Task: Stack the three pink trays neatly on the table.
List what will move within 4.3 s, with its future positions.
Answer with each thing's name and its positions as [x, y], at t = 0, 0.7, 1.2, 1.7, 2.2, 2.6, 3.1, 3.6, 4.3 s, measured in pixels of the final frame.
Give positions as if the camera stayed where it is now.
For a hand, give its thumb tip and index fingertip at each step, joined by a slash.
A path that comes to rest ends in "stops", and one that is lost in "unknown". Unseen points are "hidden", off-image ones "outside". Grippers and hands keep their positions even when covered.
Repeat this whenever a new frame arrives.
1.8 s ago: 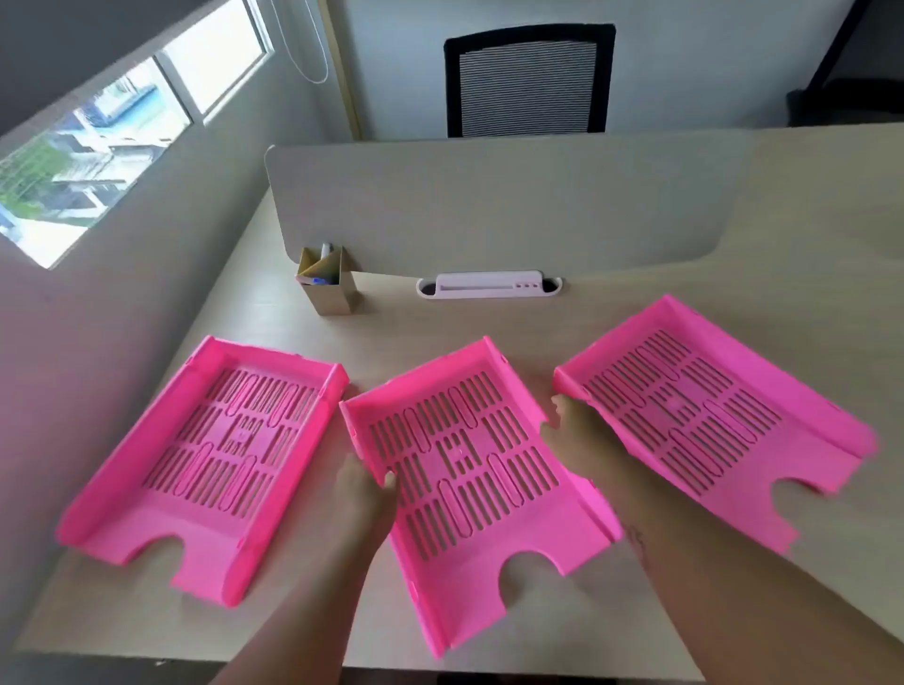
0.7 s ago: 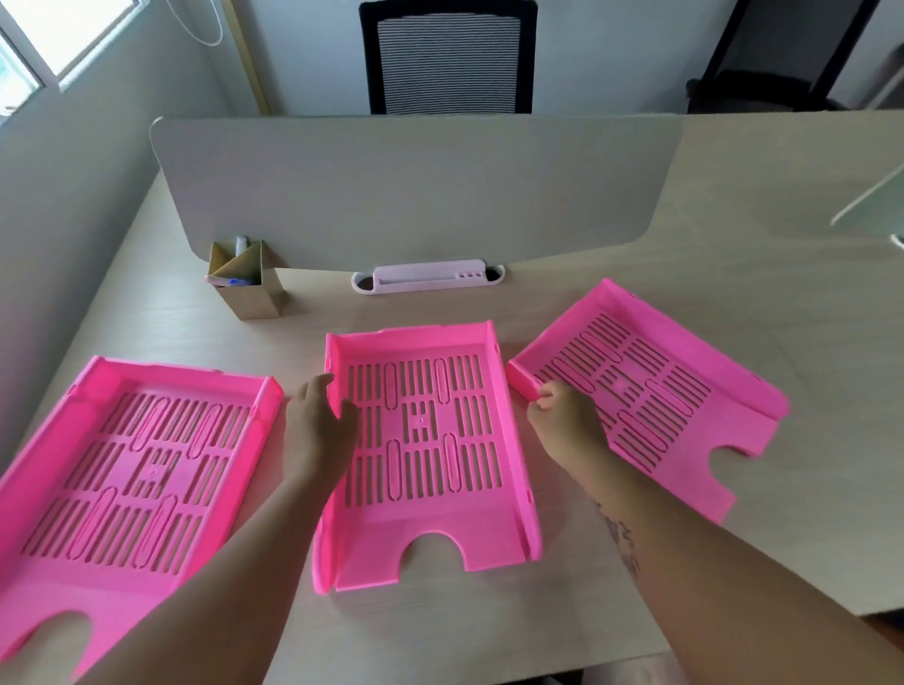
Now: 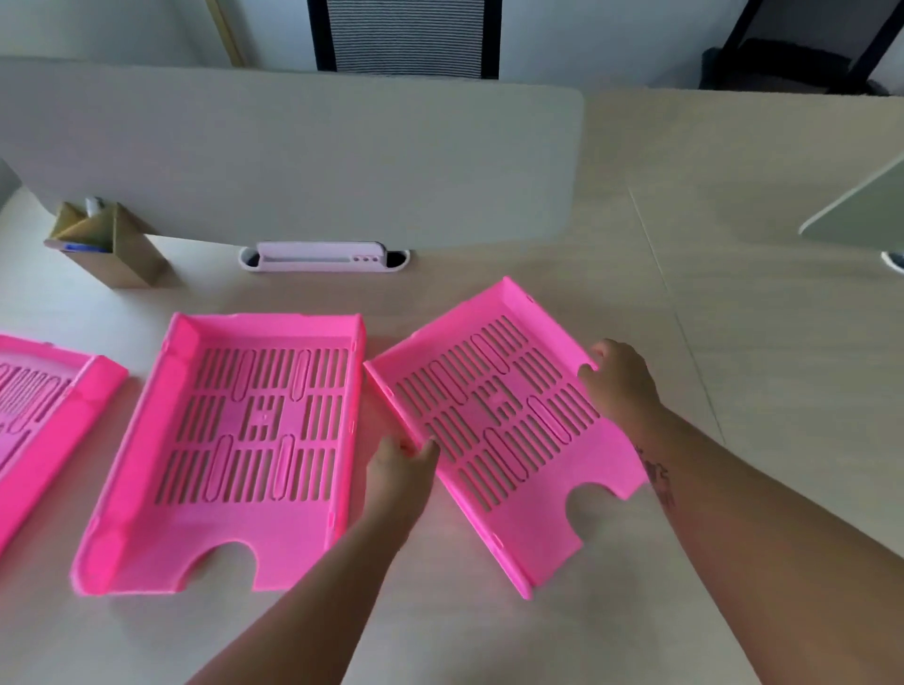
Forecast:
pink plastic letter tray: [504, 417] [406, 392] [211, 424] [233, 428] [237, 430] [306, 410] [303, 406] [298, 410] [302, 418]
pink plastic letter tray: [28, 417] [28, 417] [28, 417] [28, 417] [28, 417] [28, 417] [28, 417] [28, 417] [31, 458]
left hand: [432, 440]/[424, 449] [280, 375]/[288, 396] [67, 384]/[81, 408] [113, 391]/[113, 423] [95, 412]/[145, 457] [173, 386]/[208, 442] [178, 387]/[198, 444] [149, 391]/[166, 443] outside
right hand: [591, 365]/[595, 357] [525, 376]/[530, 383] [321, 419]/[319, 421] [337, 424]/[339, 425] [338, 425]/[353, 415] [401, 410]/[406, 418] [401, 401]/[410, 392] [372, 382]/[400, 366] outside/[49, 445]

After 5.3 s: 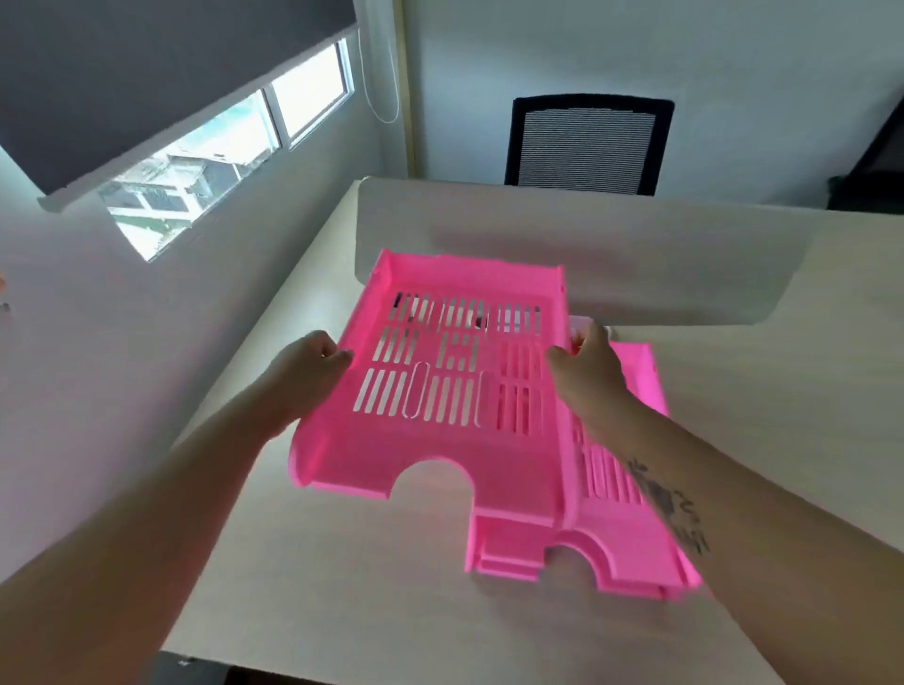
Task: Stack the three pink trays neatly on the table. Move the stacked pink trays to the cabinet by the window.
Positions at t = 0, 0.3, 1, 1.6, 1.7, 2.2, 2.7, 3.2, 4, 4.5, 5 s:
pink plastic letter tray: [572, 494] [572, 494] [572, 494] [572, 494] [572, 494] [564, 469] [564, 468] [565, 476] [465, 326] outside hidden
pink plastic letter tray: [586, 466] [586, 466] [586, 466] [586, 466] [586, 466] [572, 447] [571, 444] [574, 437] [471, 252] hidden hidden
pink plastic letter tray: [452, 370] [574, 414] [585, 427] [585, 426] [588, 426] [592, 425] [586, 420] [599, 396] [596, 100] hidden hidden
left hand: [345, 351]/[338, 370] [462, 396]/[458, 414] [492, 409]/[484, 429] [498, 409]/[511, 432] [502, 414]/[514, 436] [511, 510]/[506, 501] [501, 500]/[502, 495] [492, 445]/[502, 455] [298, 215]/[365, 269] unknown
right hand: [557, 352]/[567, 345] [679, 407]/[674, 388] [690, 423]/[683, 411] [678, 412]/[672, 405] [670, 419]/[675, 409] [689, 506]/[681, 482] [679, 522]/[655, 512] [703, 473]/[665, 472] [775, 106]/[644, 187] unknown

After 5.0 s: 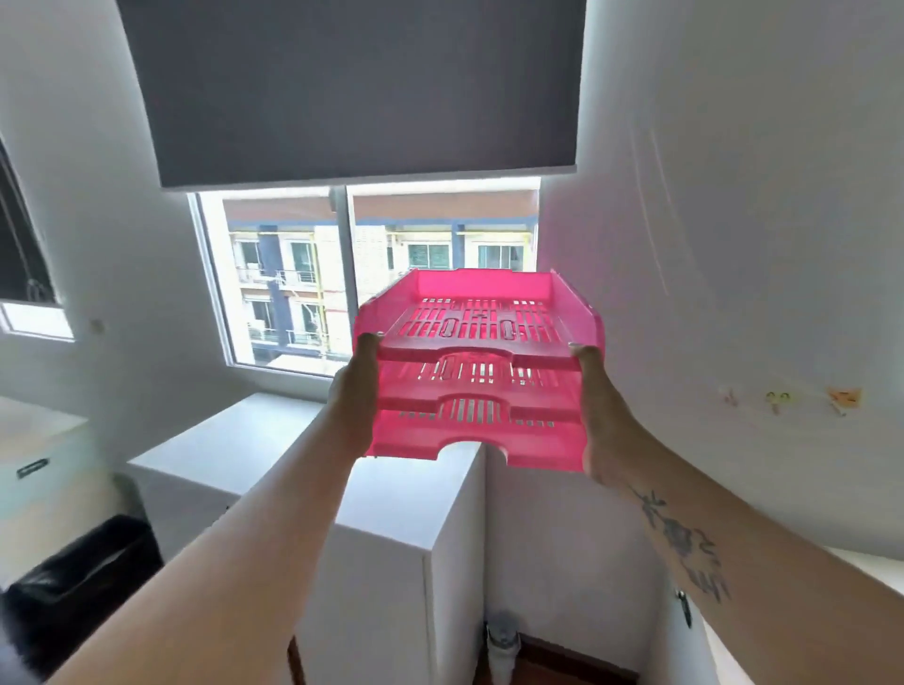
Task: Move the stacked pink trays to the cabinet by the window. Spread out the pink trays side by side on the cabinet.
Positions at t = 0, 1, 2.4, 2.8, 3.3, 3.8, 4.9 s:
pink plastic letter tray: [476, 427] [295, 423] [315, 455] stops
pink plastic letter tray: [477, 380] [310, 402] [358, 448] [358, 448] [358, 448] [358, 448] [394, 407]
pink plastic letter tray: [479, 323] [298, 355] [307, 392] [223, 383] [237, 426] stops
left hand: [374, 335]/[407, 354] [219, 365]/[243, 382] [256, 385]/[266, 385] [177, 372]/[188, 369] [189, 422]/[203, 414] [225, 357]/[232, 358] [326, 388]/[329, 391]
right hand: [575, 344]/[537, 365] [327, 380]/[323, 385] [344, 388]/[338, 388] [243, 383]/[242, 386] [252, 438]/[247, 442] [279, 359]/[294, 358] [426, 392]/[431, 395]

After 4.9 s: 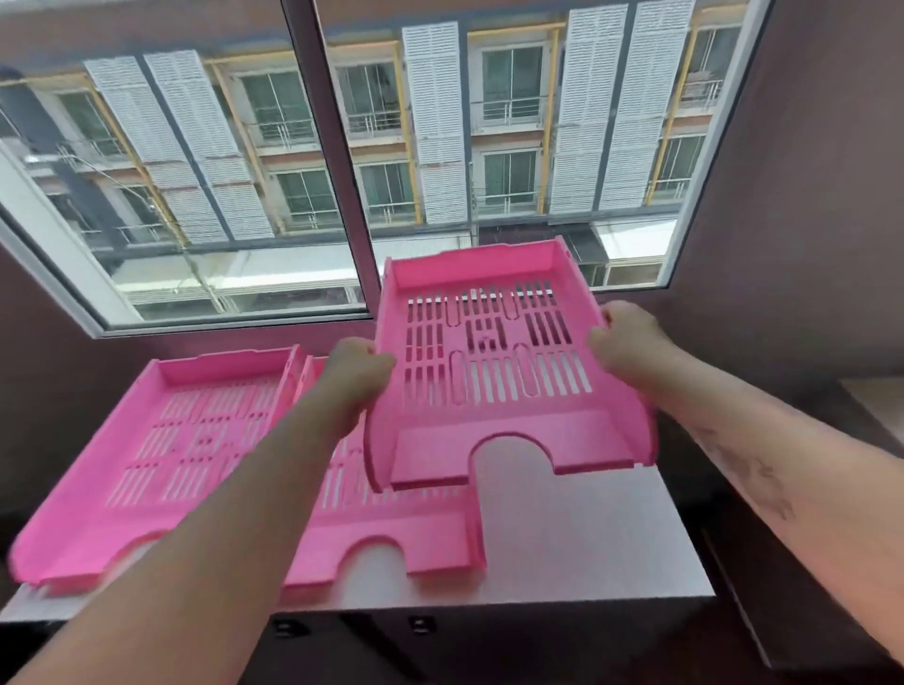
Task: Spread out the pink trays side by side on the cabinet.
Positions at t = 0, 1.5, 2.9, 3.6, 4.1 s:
pink plastic letter tray: [381, 487] [383, 435] [377, 422] [358, 425] [348, 425]
pink plastic letter tray: [490, 353] [552, 423] [546, 412] stops
left hand: [384, 365]/[395, 369] [454, 464]/[446, 426] [333, 403]/[301, 385] [281, 417]/[278, 401] [269, 484]/[246, 447]
right hand: [601, 328]/[595, 328] [552, 454]/[558, 415] [484, 406]/[518, 367] [455, 448]/[462, 399] [453, 447]/[462, 400]

